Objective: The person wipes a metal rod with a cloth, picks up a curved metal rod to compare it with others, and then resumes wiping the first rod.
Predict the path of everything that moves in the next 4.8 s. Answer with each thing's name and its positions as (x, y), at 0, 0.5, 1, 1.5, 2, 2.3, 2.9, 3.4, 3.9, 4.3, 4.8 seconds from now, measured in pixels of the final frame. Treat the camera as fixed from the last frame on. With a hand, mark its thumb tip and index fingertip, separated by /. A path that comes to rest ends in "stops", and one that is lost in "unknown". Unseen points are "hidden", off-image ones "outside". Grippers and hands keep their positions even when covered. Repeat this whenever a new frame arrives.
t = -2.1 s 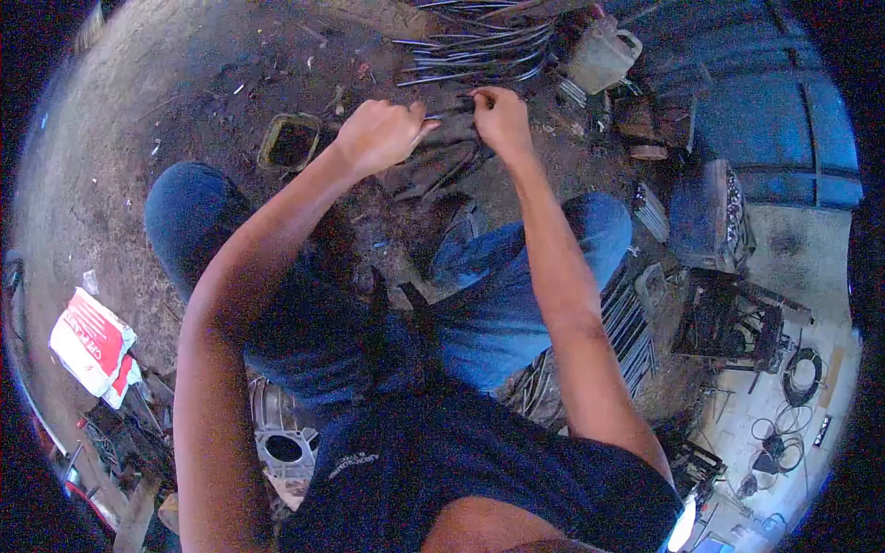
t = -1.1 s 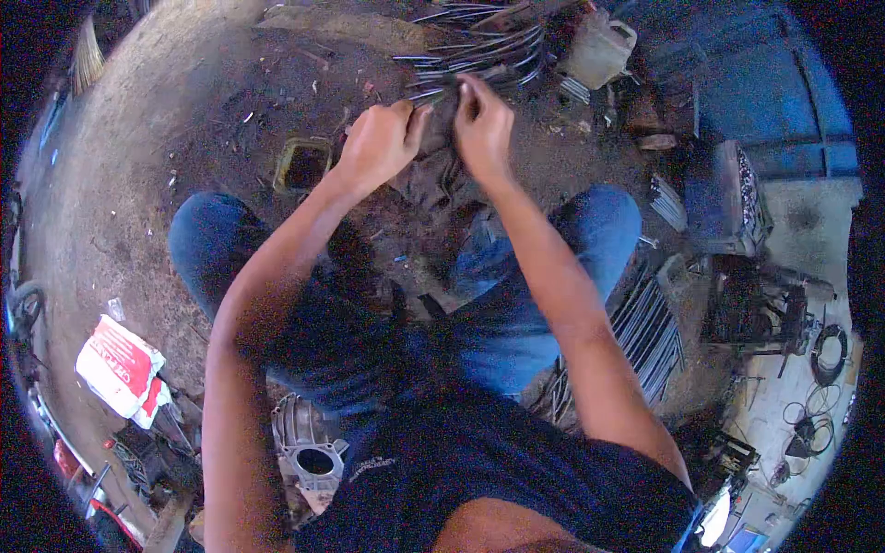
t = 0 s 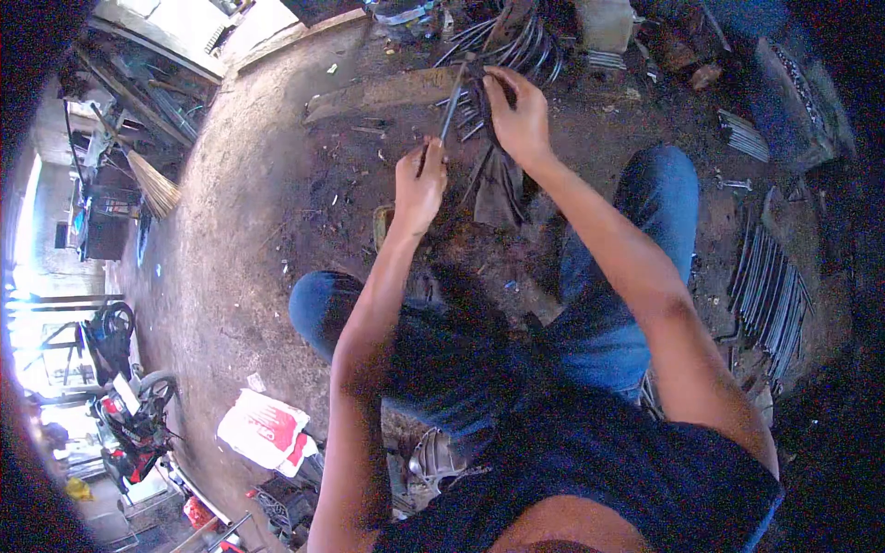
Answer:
dark gray rag: (496, 173) (485, 201) (497, 195) (509, 188) (509, 189) (503, 203) (496, 213) (494, 214) (502, 190) (493, 184) (506, 190)
U-shaped metal rod: (454, 102) (464, 113) (469, 129) (472, 130) (469, 134) (471, 141) (471, 142) (474, 138) (476, 122) (471, 123) (479, 133)
left hand: (438, 143)/(445, 168) (452, 144)/(459, 171) (457, 156)/(459, 174) (457, 156)/(454, 173) (457, 155)/(451, 178) (461, 158)/(455, 175) (458, 159)/(453, 175) (459, 153)/(458, 174) (458, 149)/(464, 174) (458, 152)/(465, 179) (468, 158)/(473, 182)
right hand: (488, 82)/(488, 75) (462, 145)/(458, 136) (476, 129)/(472, 123) (488, 117)/(480, 109) (487, 118)/(474, 107) (485, 134)/(477, 121) (482, 151)/(469, 136) (484, 149)/(472, 132) (491, 102)/(488, 87) (486, 117)/(480, 108) (494, 113)/(489, 99)

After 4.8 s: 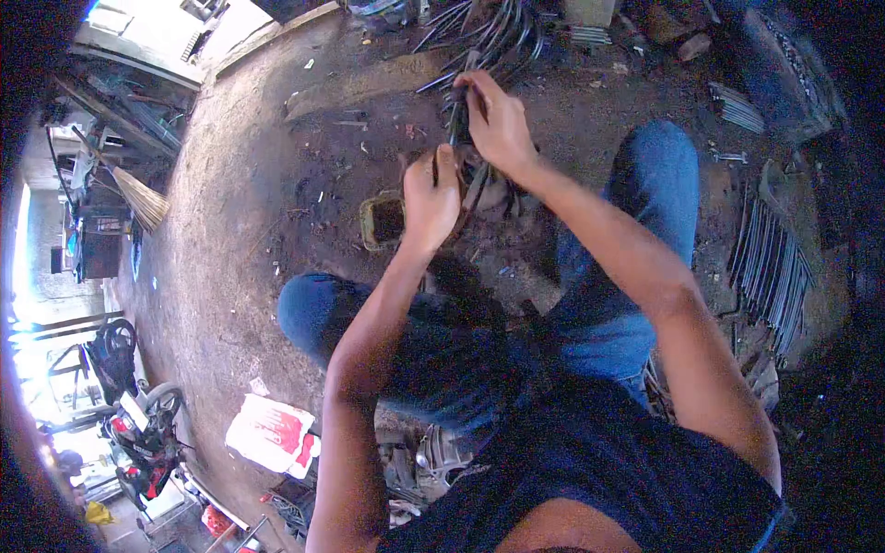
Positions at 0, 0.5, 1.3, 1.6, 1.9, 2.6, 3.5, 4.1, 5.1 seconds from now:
dark gray rag: (489, 177) (502, 166) (513, 159) (501, 164) (495, 173) (489, 154) (484, 153) (459, 149) (488, 134)
U-shaped metal rod: (456, 119) (472, 126) (487, 126) (472, 125) (462, 127) (461, 116) (441, 119) (416, 114) (465, 132)
left hand: (446, 146)/(454, 171) (462, 157)/(459, 178) (469, 158)/(459, 177) (462, 160)/(455, 175) (451, 155)/(446, 171) (449, 150)/(447, 171) (445, 145)/(443, 153) (424, 135)/(421, 157) (454, 162)/(459, 173)
right hand: (471, 96)/(464, 82) (494, 69)/(496, 51) (496, 70)/(520, 71) (488, 81)/(498, 84) (480, 89)/(488, 88) (494, 82)/(478, 80) (474, 95)/(462, 83) (453, 152)/(446, 133) (466, 79)/(483, 79)

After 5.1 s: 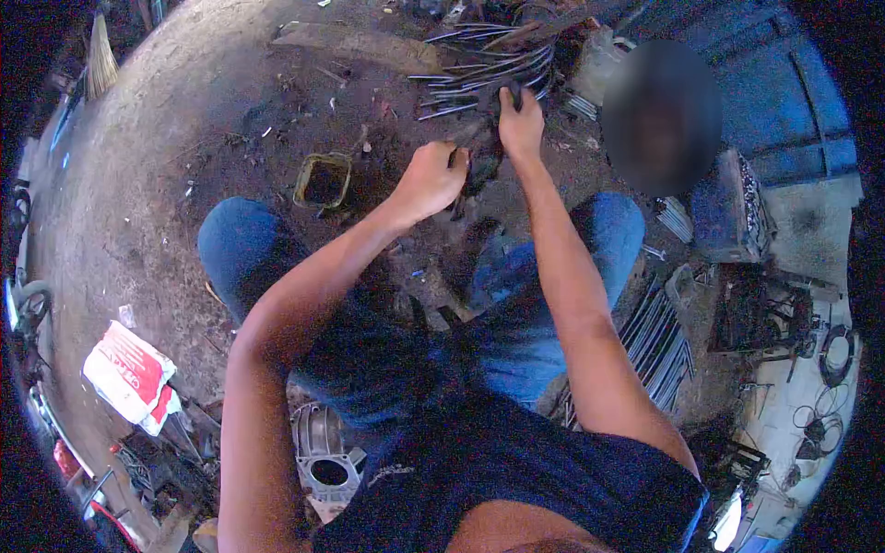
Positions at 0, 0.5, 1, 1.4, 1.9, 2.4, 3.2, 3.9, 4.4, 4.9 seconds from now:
dark gray rag: (488, 144) (457, 196) (507, 120) (461, 167) (482, 162) (465, 160) (462, 173) (481, 167) (448, 172) (466, 165)
U-shaped metal rod: (477, 131) (446, 143) (495, 109) (460, 117) (484, 124) (464, 127) (464, 126) (474, 122) (438, 126) (439, 125)
left hand: (465, 152)/(457, 164) (443, 156)/(434, 163) (471, 125)/(457, 148) (453, 117)/(439, 140) (465, 119)/(443, 146) (456, 118)/(439, 146) (447, 117)/(428, 149) (456, 115)/(438, 146) (432, 112)/(415, 141) (426, 108)/(428, 113)
right hand: (501, 90)/(510, 97) (453, 119)/(457, 116) (565, 66)/(550, 63) (489, 105)/(482, 110) (537, 97)/(528, 101) (502, 98)/(496, 91) (496, 115)/(494, 111) (539, 117)/(532, 116) (466, 117)/(460, 105) (492, 108)/(482, 103)

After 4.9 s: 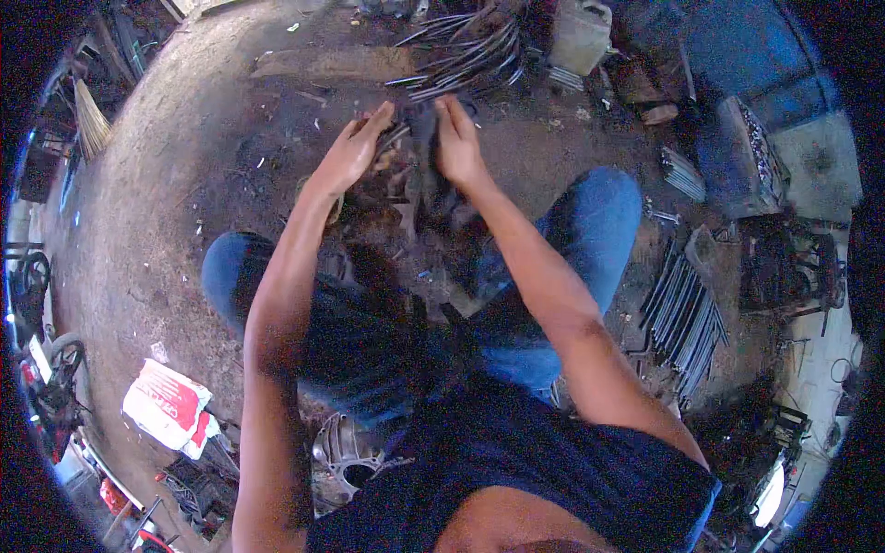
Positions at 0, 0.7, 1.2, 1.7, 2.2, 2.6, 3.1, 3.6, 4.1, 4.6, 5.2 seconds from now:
dark gray rag: (427, 166) (430, 199) (444, 183) (429, 183) (404, 220) (404, 196) (388, 217) (394, 250) (465, 223) stops
U-shaped metal rod: (394, 133) (402, 128) (410, 109) (396, 129) (400, 152) (394, 122) (401, 125) (315, 107) (269, 117) (285, 124) (419, 146)
left hand: (377, 120)/(385, 123) (388, 118)/(382, 146) (381, 107)/(369, 144) (372, 118)/(366, 153) (397, 139)/(376, 155) (355, 110)/(359, 119) (381, 91)/(385, 71) (311, 80)/(300, 75) (247, 69)/(272, 104) (253, 51)/(270, 76) (299, 87)/(358, 92)
right hand: (439, 105)/(433, 102) (423, 117)/(422, 117) (469, 89)/(469, 83) (450, 102)/(444, 101) (398, 162)/(399, 155) (427, 112)/(423, 106) (372, 195)/(376, 190) (416, 208)/(415, 206) (482, 109)/(477, 103) (440, 93)/(417, 113) (521, 58)/(493, 50)

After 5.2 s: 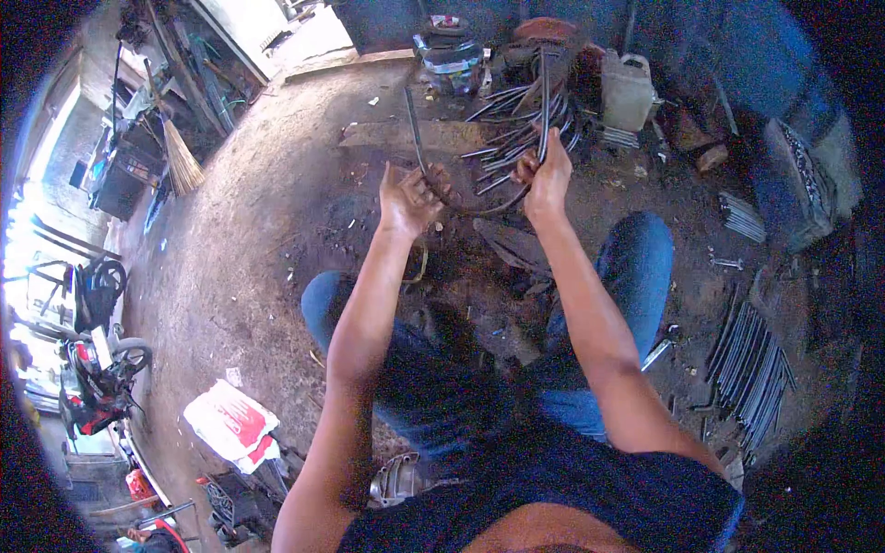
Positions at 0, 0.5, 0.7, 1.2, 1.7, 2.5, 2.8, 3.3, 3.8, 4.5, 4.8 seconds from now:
U-shaped metal rod: (484, 212) (457, 222) (437, 234) (487, 223) (485, 214) (470, 243) (465, 245) (385, 199) (404, 239) (424, 237) (443, 238)
left hand: (386, 162)/(434, 167) (371, 163)/(435, 153) (358, 159)/(419, 147) (332, 150)/(396, 118) (331, 151)/(408, 122) (402, 168)/(448, 175) (387, 135)/(421, 137) (376, 149)/(391, 161) (313, 177)/(321, 179) (320, 179)/(335, 179) (318, 174)/(342, 175)
right hand: (554, 131)/(534, 127) (533, 139)/(477, 130) (537, 134)/(483, 124) (596, 128)/(559, 120) (557, 156)/(523, 158) (487, 145)/(443, 145) (476, 167)/(455, 162) (485, 198)/(466, 212) (478, 178)/(456, 188) (480, 171)/(462, 152) (498, 164)/(473, 162)

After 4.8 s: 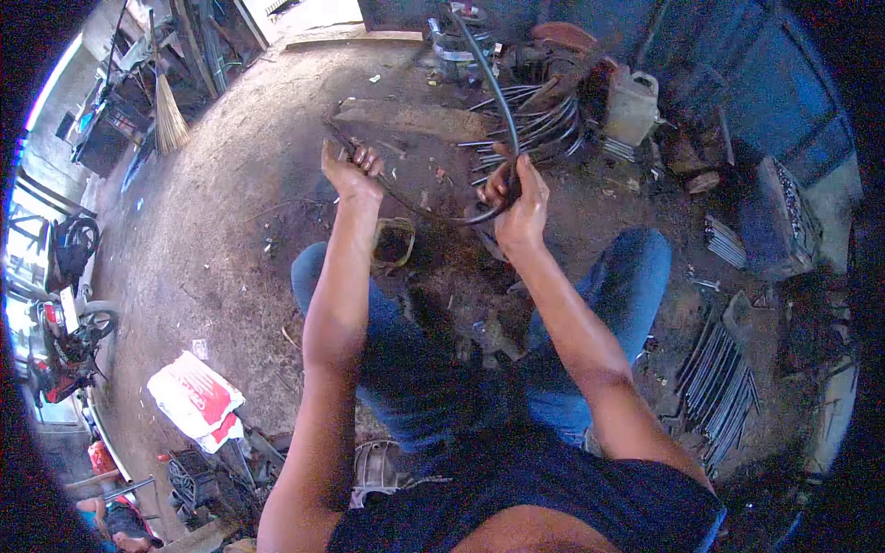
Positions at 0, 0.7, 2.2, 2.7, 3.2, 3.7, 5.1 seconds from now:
U-shaped metal rod: (470, 220) (604, 114) (540, 95) (526, 97) (526, 97) (526, 97) hidden
left hand: (325, 139)/(352, 143) (452, 162)/(470, 174) (449, 137)/(446, 147) (461, 148)/(450, 151) (466, 161)/(454, 154) (471, 149)/(458, 155) (484, 160)/(473, 147)
right hand: (526, 155)/(497, 149) (618, 129)/(614, 138) (581, 105)/(568, 111) (576, 92)/(579, 94) (546, 106)/(564, 99) (537, 106)/(555, 96) (551, 207)/(558, 179)

